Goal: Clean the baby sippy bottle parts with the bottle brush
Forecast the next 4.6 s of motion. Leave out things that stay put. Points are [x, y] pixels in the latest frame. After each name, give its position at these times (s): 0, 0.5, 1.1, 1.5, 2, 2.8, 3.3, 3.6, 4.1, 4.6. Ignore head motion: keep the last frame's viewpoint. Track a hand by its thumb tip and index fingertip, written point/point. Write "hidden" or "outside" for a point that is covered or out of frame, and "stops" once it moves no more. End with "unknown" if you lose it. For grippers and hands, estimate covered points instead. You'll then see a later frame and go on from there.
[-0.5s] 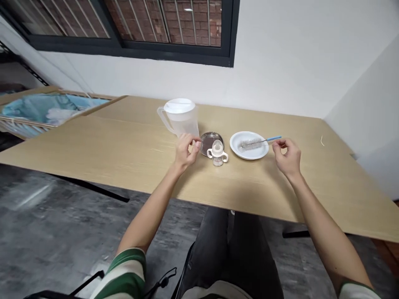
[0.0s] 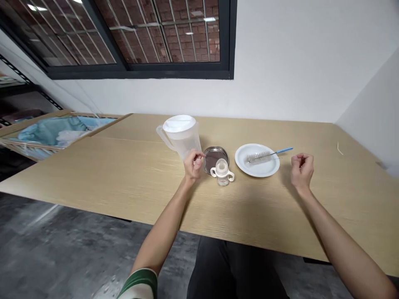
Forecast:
baby sippy bottle with white handles: [223, 175] [223, 175] [223, 175] [223, 175] [223, 176] [229, 179] [230, 181] stops
clear plastic bottle cap: [222, 166] [222, 166] [222, 166] [222, 166] [223, 168] [228, 170] [230, 173] [236, 174] [240, 172] [242, 170]
left hand: [199, 160]/[204, 160] [198, 159]/[197, 166] [202, 160]/[197, 168] [223, 181]/[219, 160] [229, 183]/[225, 171] [234, 187]/[230, 169] [231, 188]/[232, 173] [234, 184]/[237, 176] [237, 189]/[237, 177] [238, 189]/[236, 176]
right hand: [294, 158]/[297, 160] [302, 161]/[302, 164] [302, 159]/[300, 164] [305, 159]/[302, 163] [305, 161]/[303, 165] [256, 174]/[262, 168] [224, 181]/[232, 172] [230, 179]/[236, 172] [232, 178]/[238, 178] [238, 179]/[240, 162]

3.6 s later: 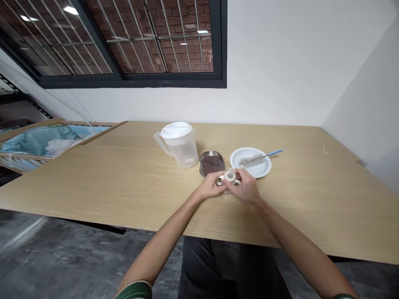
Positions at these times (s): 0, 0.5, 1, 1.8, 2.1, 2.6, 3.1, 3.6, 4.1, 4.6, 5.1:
clear plastic bottle cap: [231, 174] [233, 173] [235, 169] [268, 154] [261, 161] [259, 166] stops
bottle brush with blue handle: [262, 157] [262, 157] [262, 157] [262, 157] [262, 157] [262, 157] [263, 156] [268, 148] [282, 159] [278, 172] [273, 158]
right hand: [225, 180]/[231, 173] [228, 179]/[233, 179] [232, 180]/[234, 163] [265, 158]/[271, 151] [257, 165]/[261, 158] [253, 168]/[257, 166] [273, 157]/[269, 150] [278, 155]/[277, 157] [286, 165]/[286, 169] [276, 180]/[279, 182] [266, 159]/[269, 169]

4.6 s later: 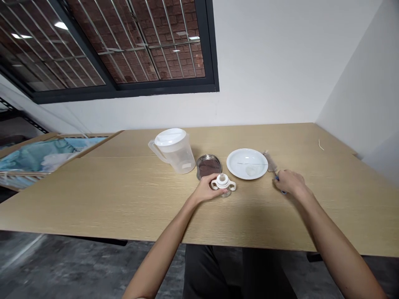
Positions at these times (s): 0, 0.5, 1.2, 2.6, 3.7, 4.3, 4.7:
bottle brush with blue handle: [275, 171] [268, 158] stops
right hand: [274, 179]/[277, 181] [262, 160]/[266, 169] [258, 165]/[259, 169] [256, 168]/[257, 172] [216, 184]/[225, 179] [228, 182]/[225, 165] [220, 187]/[222, 163]

